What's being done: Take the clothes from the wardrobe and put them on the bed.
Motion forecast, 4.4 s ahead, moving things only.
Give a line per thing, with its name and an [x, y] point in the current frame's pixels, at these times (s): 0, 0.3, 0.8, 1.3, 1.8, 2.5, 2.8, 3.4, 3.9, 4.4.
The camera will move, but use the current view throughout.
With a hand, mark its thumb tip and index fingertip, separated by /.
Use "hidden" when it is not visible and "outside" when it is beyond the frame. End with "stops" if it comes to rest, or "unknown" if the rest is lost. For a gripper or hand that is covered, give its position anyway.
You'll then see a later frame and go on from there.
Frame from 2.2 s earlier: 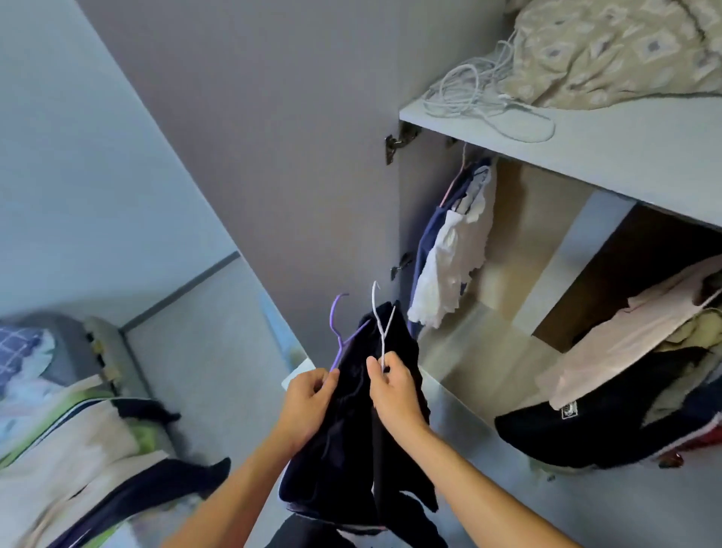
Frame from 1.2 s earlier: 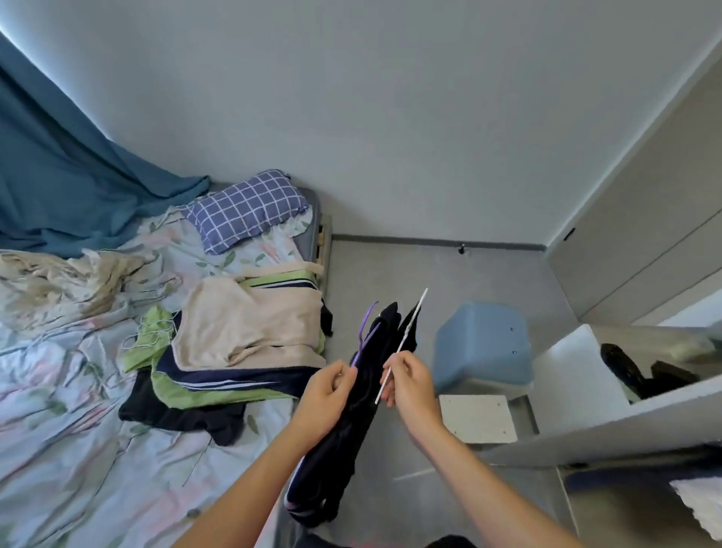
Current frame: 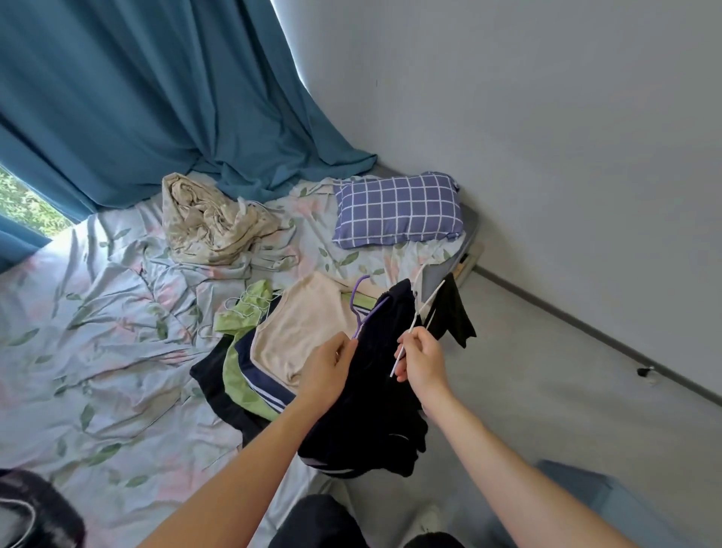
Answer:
navy striped garment on purple hanger: [352, 395] [296, 366] [265, 369] [247, 383] [328, 434] [328, 434] [328, 434] hidden hidden hidden
black top on white hanger: [404, 401] [359, 361] [339, 347] [318, 350] [324, 351] [324, 351] [324, 351] [324, 351] hidden hidden
left hand: [353, 338]/[343, 360] [296, 318]/[293, 332] [243, 326]/[251, 322] [216, 354]/[222, 349] [240, 339]/[243, 339] [443, 388]/[441, 368] [551, 465]/[556, 438] outside unknown
right hand: [409, 335]/[399, 347] [342, 307]/[335, 316] [300, 308]/[294, 307] [263, 295]/[261, 293] [283, 313]/[279, 304] [497, 418]/[510, 397] outside outside unknown

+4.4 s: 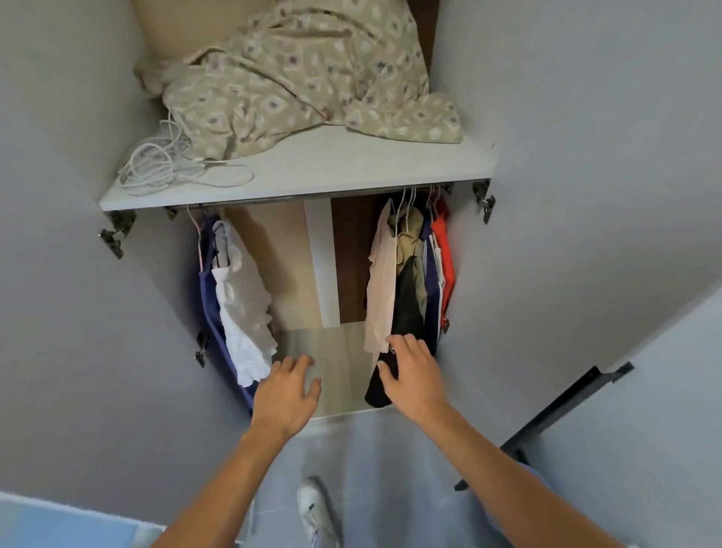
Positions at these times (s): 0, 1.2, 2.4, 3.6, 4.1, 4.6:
pink top on hanger: [381, 282] [386, 310] [320, 315] [283, 366] outside outside
tan and black jacket on hanger: [406, 299] [405, 325] [394, 327] [348, 344] [296, 472] outside
left hand: [317, 376]/[311, 363] [404, 253]/[393, 255] [310, 253]/[316, 255] [281, 301]/[272, 326] [200, 507]/outside outside
right hand: [380, 361]/[388, 341] [410, 272]/[417, 262] [388, 241]/[386, 258] [335, 301]/[343, 315] [274, 454]/[293, 475] outside

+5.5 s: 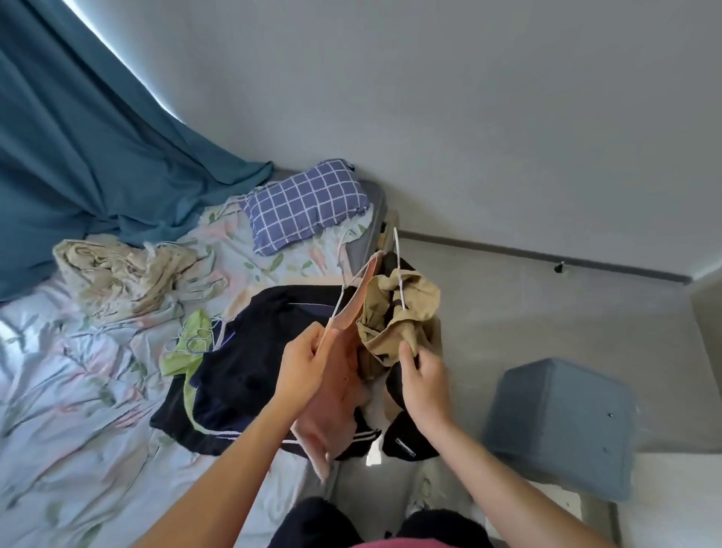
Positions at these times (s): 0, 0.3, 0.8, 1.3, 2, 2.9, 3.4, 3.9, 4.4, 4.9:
pink top on hanger: [336, 384] [314, 373] [261, 389] [244, 402] [267, 433] stops
tan and black jacket on hanger: [400, 345] [384, 329] [342, 323] [337, 325] [313, 348] [302, 331] stops
left hand: [334, 327]/[316, 352] [276, 311]/[271, 337] [183, 338]/[184, 353] [152, 370]/[155, 354] [161, 377]/[159, 369] outside outside unknown
right hand: [404, 342]/[410, 374] [341, 315]/[348, 340] [235, 315]/[239, 334] [193, 334]/[196, 351] [200, 346]/[200, 339] outside outside unknown

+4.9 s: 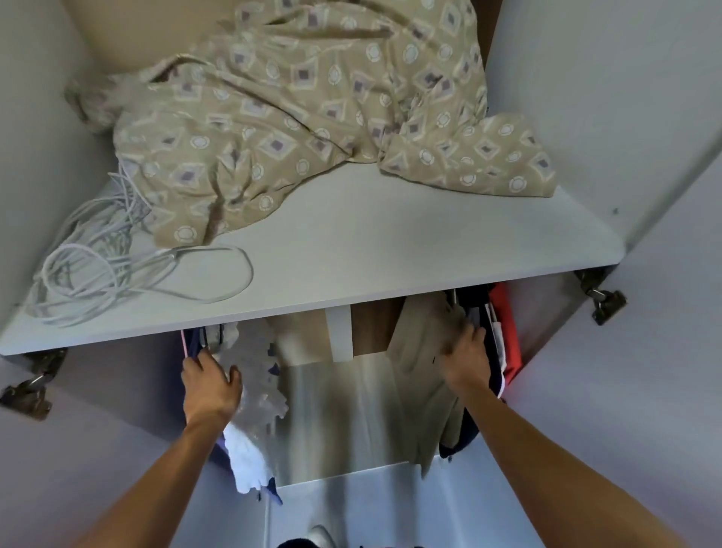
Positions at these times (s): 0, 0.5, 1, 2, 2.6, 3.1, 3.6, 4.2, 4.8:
white ruffled skirt on hanger: [250, 401] [259, 412] [302, 406] [321, 420] outside outside outside hidden hidden
khaki trousers with blue tag: [429, 373] [425, 376] [390, 396] [377, 420] [380, 468] outside outside hidden hidden
left hand: [233, 375]/[207, 365] [224, 375]/[218, 372] [308, 367]/[305, 362] [327, 331]/[323, 331] [306, 534]/outside outside unknown
right hand: [448, 354]/[466, 325] [447, 347]/[449, 332] [384, 361]/[378, 351] [371, 359]/[381, 382] [373, 481]/[398, 509] outside outside unknown

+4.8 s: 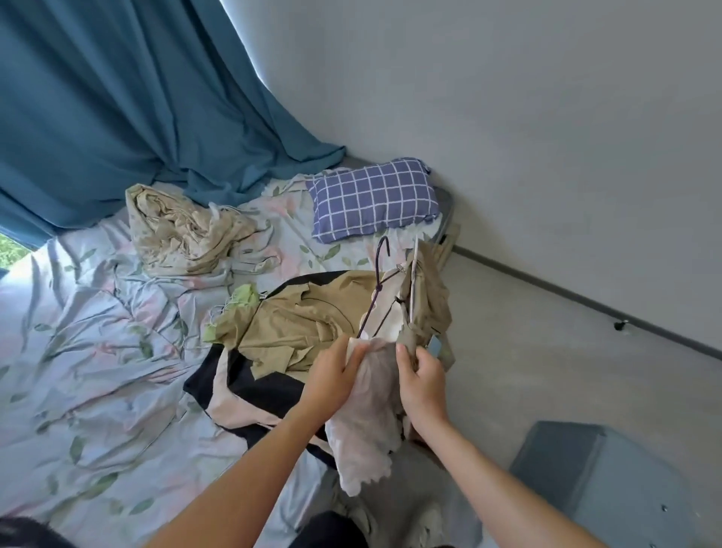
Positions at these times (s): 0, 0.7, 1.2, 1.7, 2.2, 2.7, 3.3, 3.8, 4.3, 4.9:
white ruffled skirt on hanger: [367, 395] [273, 379] [271, 397] [290, 408] stops
khaki trousers with blue tag: [426, 322] [327, 298] [318, 308] [329, 321] stops
left hand: [364, 342]/[348, 362] [238, 321]/[227, 335] [210, 360]/[211, 354] [243, 339]/[234, 326] [401, 319]/[399, 295] outside unknown
right hand: [401, 347]/[411, 374] [271, 309]/[276, 320] [231, 329]/[241, 328] [288, 323]/[286, 316] [435, 328]/[453, 306] outside unknown

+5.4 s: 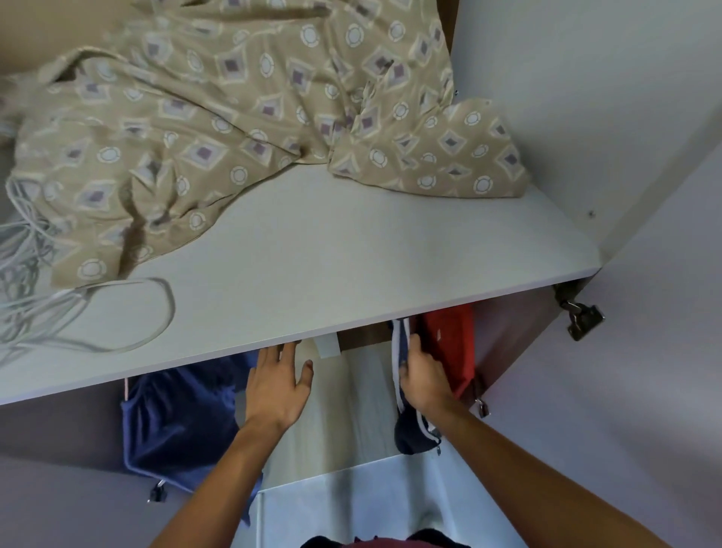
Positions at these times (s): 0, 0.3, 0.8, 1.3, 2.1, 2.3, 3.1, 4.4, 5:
white and navy jacket on hanger: [408, 390] [343, 423] [286, 437] [316, 408] [275, 405] [267, 413] outside hidden hidden
cream garment with orange tag: [426, 424] [353, 377] [323, 393] [353, 385] [326, 427] [309, 464] outside hidden hidden
left hand: [306, 364]/[297, 344] [294, 371]/[284, 359] [296, 365]/[300, 371] [297, 373]/[294, 375] [251, 423]/[242, 460] [239, 465]/[220, 517] outside unknown
right hand: [404, 364]/[408, 350] [318, 388]/[326, 376] [307, 378]/[317, 378] [355, 351]/[359, 351] [333, 385]/[329, 411] [315, 431]/[322, 462] outside unknown

